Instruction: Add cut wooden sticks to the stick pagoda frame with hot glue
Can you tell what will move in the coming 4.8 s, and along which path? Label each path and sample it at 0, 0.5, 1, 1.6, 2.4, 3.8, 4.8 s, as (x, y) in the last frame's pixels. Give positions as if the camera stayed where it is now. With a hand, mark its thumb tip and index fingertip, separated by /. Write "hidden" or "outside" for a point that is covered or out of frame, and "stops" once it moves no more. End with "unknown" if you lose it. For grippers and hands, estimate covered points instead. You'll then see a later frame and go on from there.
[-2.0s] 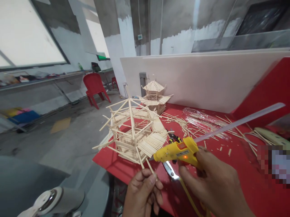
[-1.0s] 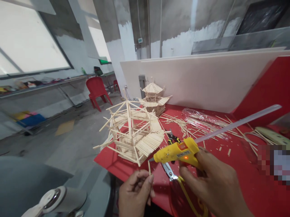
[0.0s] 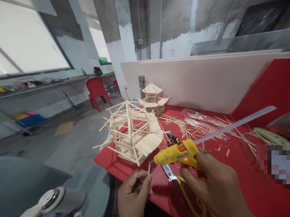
yellow hot glue gun: (181, 153) (181, 154) (183, 153) (182, 155) (182, 154) (182, 157) (165, 151)
short wooden stick: (149, 169) (149, 169) (150, 169) (149, 169) (151, 169) (150, 167) (142, 165)
left hand: (151, 174)/(150, 176) (149, 176)/(148, 179) (153, 176)/(152, 180) (149, 176)/(151, 180) (152, 176)/(153, 178) (155, 175)/(156, 176) (149, 170)/(147, 170)
right hand: (187, 162)/(193, 167) (187, 163)/(193, 168) (187, 162)/(197, 171) (187, 164)/(197, 174) (186, 163)/(196, 172) (188, 166)/(194, 173) (174, 159)/(171, 152)

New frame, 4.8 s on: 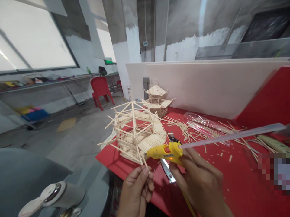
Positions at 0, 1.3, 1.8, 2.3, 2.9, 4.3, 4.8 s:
yellow hot glue gun: (169, 151) (171, 151) (238, 161) (260, 193) stops
short wooden stick: (145, 163) (146, 162) (144, 161) (148, 163) (147, 161) (143, 151) (143, 151)
left hand: (152, 169)/(150, 169) (152, 169)/(151, 169) (153, 171)/(150, 169) (154, 170)/(154, 174) (147, 166)/(151, 180) (141, 159)/(139, 163) (141, 159)/(139, 163)
right hand: (177, 160)/(174, 152) (177, 158)/(177, 152) (241, 176)/(239, 176) (195, 195)/(191, 189) (159, 170)/(155, 164) (152, 160)/(147, 154) (153, 159)/(147, 154)

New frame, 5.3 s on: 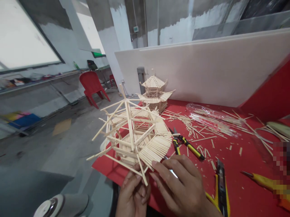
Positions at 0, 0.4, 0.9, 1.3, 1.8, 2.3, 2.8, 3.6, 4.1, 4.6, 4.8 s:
short wooden stick: hidden hidden hidden hidden hidden hidden hidden (193, 124) (184, 191) (169, 186) (161, 180)
left hand: (144, 172)/(142, 179) (143, 172)/(142, 176) (143, 176)/(142, 175) (143, 176)/(141, 176) (148, 177)/(145, 180) (192, 189)/(190, 192) (199, 167)/(196, 172) (190, 177)/(189, 184) (185, 192)/(178, 182) (161, 184)/(161, 178) (152, 186)/(150, 178)
right hand: (158, 175)/(153, 165) (159, 174)/(154, 168) (161, 175)/(153, 170) (160, 176)/(153, 171) (158, 178)/(153, 171) (200, 184)/(196, 182) (190, 134)/(188, 128) (191, 127)/(190, 124) (188, 198)/(181, 196) (185, 196)/(180, 194) (174, 193)/(169, 191)

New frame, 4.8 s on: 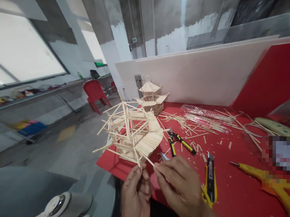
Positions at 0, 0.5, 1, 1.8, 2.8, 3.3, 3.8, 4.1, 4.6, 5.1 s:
yellow hot glue gun: (264, 177) (264, 177) (264, 177) (264, 177) (264, 177) (264, 177) (213, 159) (173, 146) (200, 136) (260, 165)
short wooden stick: (150, 162) (141, 154) (140, 153) (141, 153) (177, 174) (164, 178) (150, 170) (144, 172) (153, 169) (187, 178)
left hand: (144, 167)/(144, 165) (141, 164)/(141, 166) (140, 163)/(140, 164) (141, 164)/(140, 165) (183, 180)/(176, 174) (169, 181)/(167, 179) (158, 178)/(155, 174) (151, 180)/(150, 177) (157, 174)/(155, 172) (191, 180)/(189, 186)
right hand: (160, 171)/(155, 167) (150, 164)/(144, 157) (149, 161)/(143, 156) (149, 160)/(144, 153) (198, 190)/(195, 181) unknown

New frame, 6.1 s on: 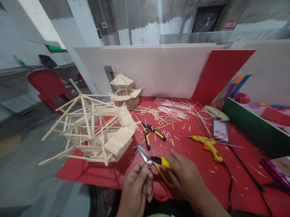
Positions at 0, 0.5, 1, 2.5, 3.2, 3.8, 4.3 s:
short wooden stick: (147, 166) (147, 169) (139, 183) (134, 173) (134, 170) (137, 168) (143, 168)
yellow and black utility knife: (161, 161) (158, 166) (191, 144) (152, 173) (151, 169) (154, 168) (175, 150)
left hand: (150, 164)/(150, 171) (151, 170)/(149, 178) (146, 182)/(145, 188) (141, 168)/(143, 167) (139, 165)/(141, 164) (142, 168)/(143, 176) (145, 170)/(145, 169)
right hand: (169, 164)/(164, 156) (165, 166)/(159, 159) (185, 149)/(181, 141) (159, 179)/(155, 163) (156, 176)/(152, 160) (158, 174)/(154, 159) (180, 154)/(179, 147)

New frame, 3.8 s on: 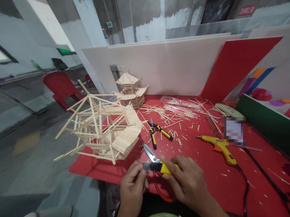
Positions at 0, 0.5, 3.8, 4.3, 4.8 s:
yellow hot glue gun: (219, 144) (219, 144) (133, 134) (131, 133) (137, 134)
short wooden stick: (144, 168) (150, 168) hidden hidden (122, 166)
yellow and black utility knife: (161, 168) (182, 150) hidden hidden hidden
left hand: (148, 168)/(150, 175) (152, 170)/(152, 168) unknown
right hand: (165, 175)/(161, 159) (188, 154)/(186, 147) (140, 137)/(139, 129) (139, 137)/(138, 129) (143, 138)/(144, 131)

